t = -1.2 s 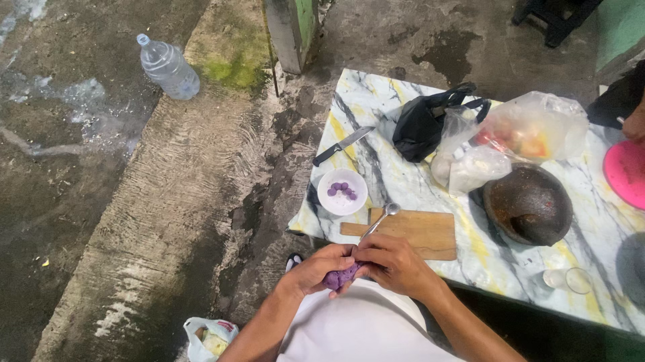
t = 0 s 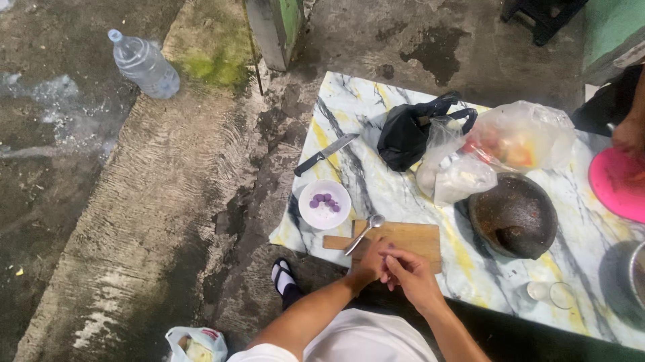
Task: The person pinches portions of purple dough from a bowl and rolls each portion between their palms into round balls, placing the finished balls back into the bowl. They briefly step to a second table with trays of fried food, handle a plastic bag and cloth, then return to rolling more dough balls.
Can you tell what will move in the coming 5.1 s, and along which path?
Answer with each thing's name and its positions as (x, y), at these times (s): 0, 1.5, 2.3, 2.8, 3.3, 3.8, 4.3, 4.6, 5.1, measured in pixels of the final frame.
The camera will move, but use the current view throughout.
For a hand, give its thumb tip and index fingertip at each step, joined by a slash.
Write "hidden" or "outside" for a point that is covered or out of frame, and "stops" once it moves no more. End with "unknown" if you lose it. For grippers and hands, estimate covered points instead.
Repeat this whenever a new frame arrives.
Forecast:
left hand: (398, 253)/(396, 243) (234, 234)/(270, 209) (207, 197)/(229, 191) (176, 259)/(226, 188) (201, 249)/(250, 180) (205, 272)/(248, 187) (218, 246)/(273, 195) (164, 239)/(231, 185) (210, 220)/(268, 183)
right hand: (387, 258)/(378, 251) (278, 244)/(274, 238) (183, 275)/(200, 219) (161, 280)/(169, 197) (229, 271)/(233, 175) (250, 290)/(235, 188) (232, 276)/(218, 181) (223, 340)/(183, 253) (214, 351)/(171, 281)

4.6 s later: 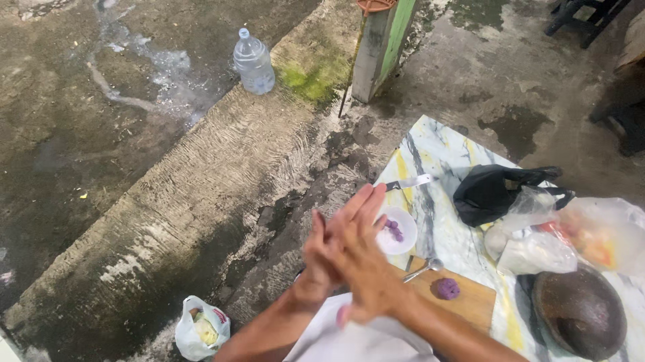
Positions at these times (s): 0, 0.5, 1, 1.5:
left hand: (318, 218)/(372, 193) (340, 215)/(390, 201) (341, 224)/(386, 204) (303, 204)/(352, 194)
right hand: (333, 321)/(329, 235) (322, 329)/(311, 254) (308, 291)/(308, 216) (272, 273)/(288, 204)

